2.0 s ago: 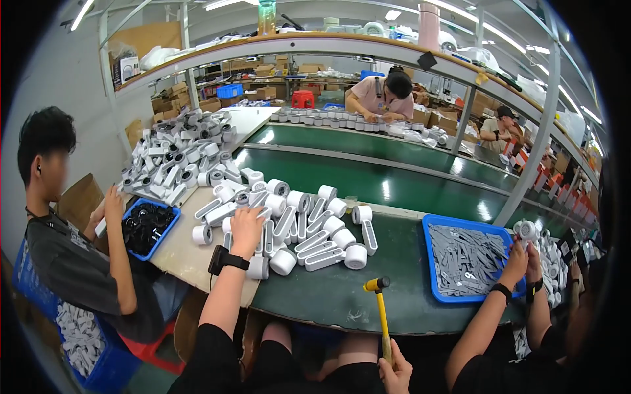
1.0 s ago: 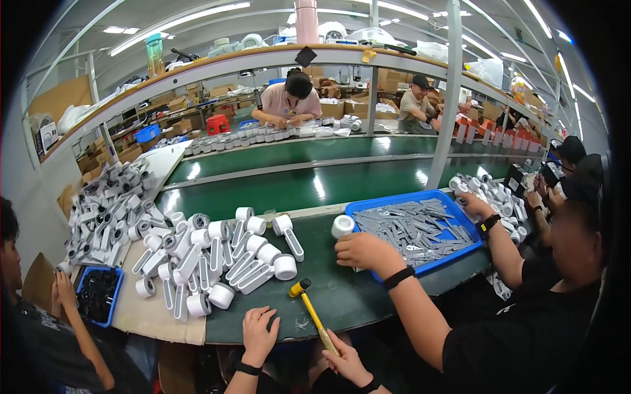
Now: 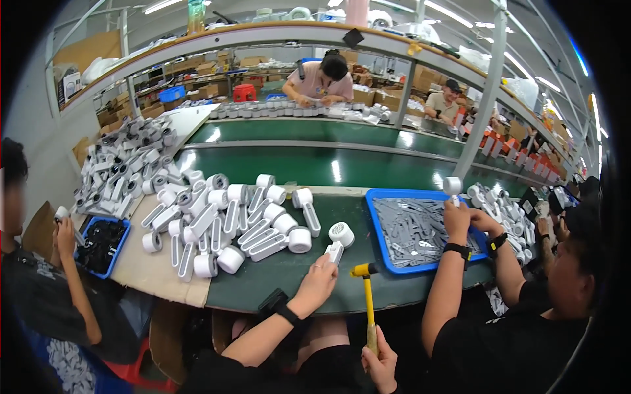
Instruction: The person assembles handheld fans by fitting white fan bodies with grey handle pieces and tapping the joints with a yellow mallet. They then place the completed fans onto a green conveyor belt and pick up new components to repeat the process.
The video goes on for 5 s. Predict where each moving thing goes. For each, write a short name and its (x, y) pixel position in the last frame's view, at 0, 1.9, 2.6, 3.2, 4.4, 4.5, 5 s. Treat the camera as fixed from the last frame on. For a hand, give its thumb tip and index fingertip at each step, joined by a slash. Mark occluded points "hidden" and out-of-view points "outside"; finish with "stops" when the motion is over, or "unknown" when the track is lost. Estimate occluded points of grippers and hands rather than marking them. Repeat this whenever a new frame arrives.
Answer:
yellow mallet: (370, 303) (311, 304) (325, 302) (331, 295) (309, 302) (306, 303) (288, 315)
white handheld fan: (337, 245) (291, 279) (292, 279) (292, 279) (279, 280) stops
left hand: (333, 281)/(333, 272) (292, 295)/(283, 292) (293, 296)/(286, 288) (291, 296)/(283, 289) (276, 299)/(270, 291) stops
right hand: (365, 349)/(377, 325) (341, 345)/(334, 320) (352, 340)/(349, 317) (354, 334)/(353, 311) (339, 339)/(336, 314) (338, 340)/(333, 316) (326, 349)/(317, 327)

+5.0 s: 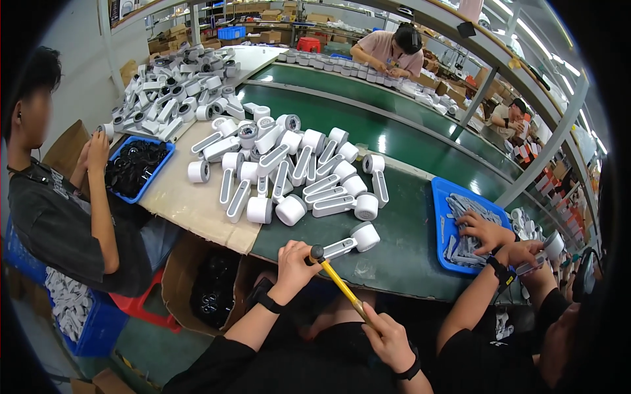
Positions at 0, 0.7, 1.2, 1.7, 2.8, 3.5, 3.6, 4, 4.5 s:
yellow mallet: (340, 284) (374, 268) (395, 271) (383, 271) (389, 241) (384, 223) stops
white handheld fan: (347, 244) (348, 243) (280, 157) (245, 131) (290, 130) stops
left hand: (326, 261)/(318, 254) (329, 260)/(326, 248) (268, 183)/(264, 162) (242, 150)/(235, 133) (311, 238)/(311, 223) (334, 249)/(322, 257) stops
right hand: (367, 327)/(368, 303) (383, 313)/(392, 291) (387, 316)/(401, 295) (379, 318)/(391, 298) (373, 287)/(384, 266) (366, 260)/(377, 241) stops

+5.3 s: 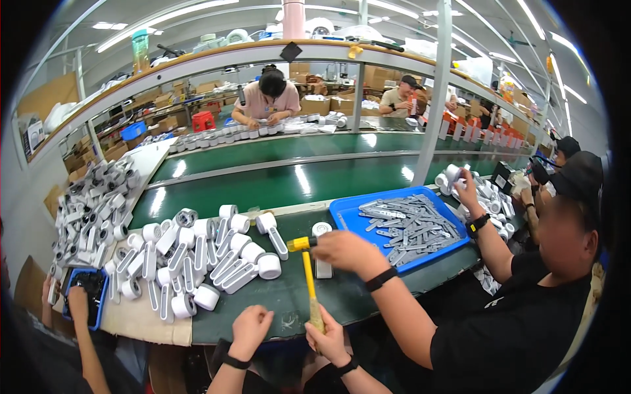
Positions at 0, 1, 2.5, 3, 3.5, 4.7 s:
yellow mallet: (310, 280) (329, 316) (300, 319) (286, 336) (281, 349) (318, 317)
white handheld fan: (322, 250) (282, 304) (267, 312) (267, 310) (268, 310) (261, 311)
left hand: (273, 316)/(266, 319) (279, 323)/(274, 305) (267, 328)/(257, 324) (266, 329)/(256, 325) (265, 328)/(255, 324) (245, 321)/(257, 317)
right hand: (306, 327)/(313, 302) (345, 358)/(345, 333) (329, 363)/(318, 340) (329, 365)/(317, 345) (325, 371)/(312, 350) (343, 358)/(342, 334)

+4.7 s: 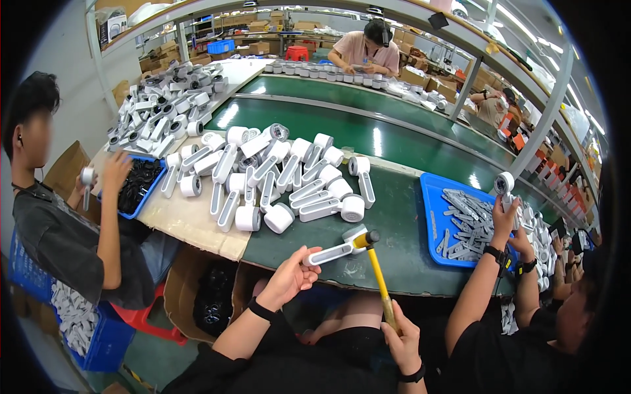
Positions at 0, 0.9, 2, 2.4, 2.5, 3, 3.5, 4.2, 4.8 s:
yellow mallet: (379, 276) (340, 279) (360, 268) (376, 274) (377, 275) (355, 270) (369, 255) (381, 226) (381, 227)
white handheld fan: (339, 249) (329, 247) (333, 241) (245, 190) (203, 183) (195, 197) stops
left hand: (309, 254)/(321, 254) (313, 264)/(305, 255) (319, 259)/(317, 242) (243, 219)/(234, 206) (203, 209)/(192, 199) (193, 215)/(185, 207) (292, 252)/(291, 241) (322, 253)/(319, 251) (316, 253)/(312, 255)
right hand: (382, 326)/(393, 301) (361, 321)/(361, 297) (371, 312)/(377, 289) (377, 318)/(388, 296) (377, 319)/(388, 298) (358, 318)/(369, 295) (362, 301)/(373, 277) (368, 265)/(382, 245) unknown

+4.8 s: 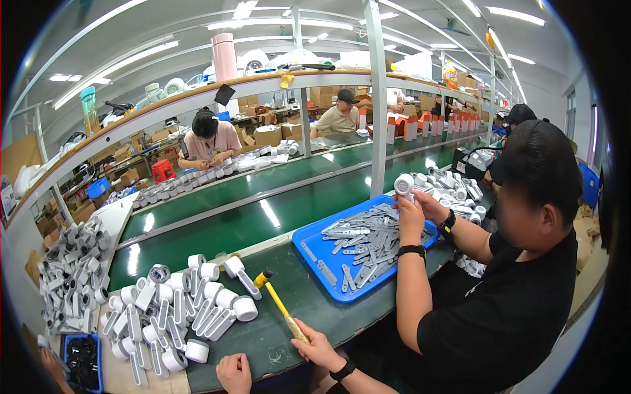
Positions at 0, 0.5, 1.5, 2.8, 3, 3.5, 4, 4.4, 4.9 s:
yellow mallet: (281, 306) (281, 306) (288, 329) (302, 348) (301, 355) (296, 356) (290, 356) (290, 365) (307, 355)
white handheld fan: (406, 191) (406, 191) (406, 191) (212, 367) (212, 365) stops
left hand: (245, 357)/(243, 360) (246, 358)/(244, 361) (247, 358)/(244, 358) (271, 355)/(260, 347) (272, 355)/(262, 348) stops

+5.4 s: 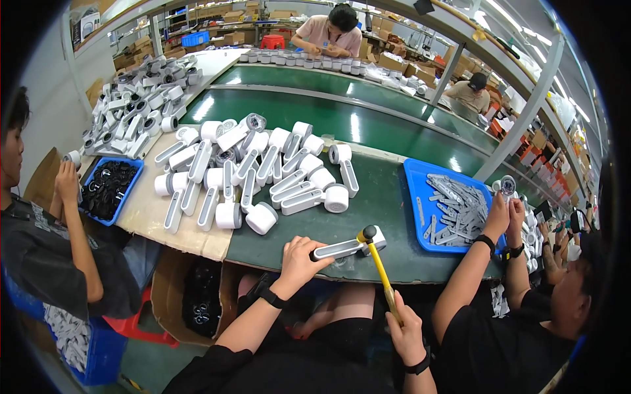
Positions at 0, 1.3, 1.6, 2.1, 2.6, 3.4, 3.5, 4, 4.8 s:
yellow mallet: (381, 270) (341, 271) (358, 259) (359, 257) (343, 267) (348, 265) (352, 262) (373, 259) (369, 270)
white handheld fan: (349, 246) (326, 237) (326, 237) (326, 237) (327, 240) (327, 241) (327, 240) (319, 219) (145, 181)
left hand: (330, 262)/(324, 252) (311, 256)/(306, 246) unknown
right hand: (388, 318)/(396, 292) (366, 312)/(369, 287) (373, 303)/(376, 278) (375, 305)/(379, 278) (360, 316)/(362, 291) (369, 306)/(372, 282) (369, 306)/(373, 283) (375, 310)/(386, 285) (370, 315)/(378, 292)

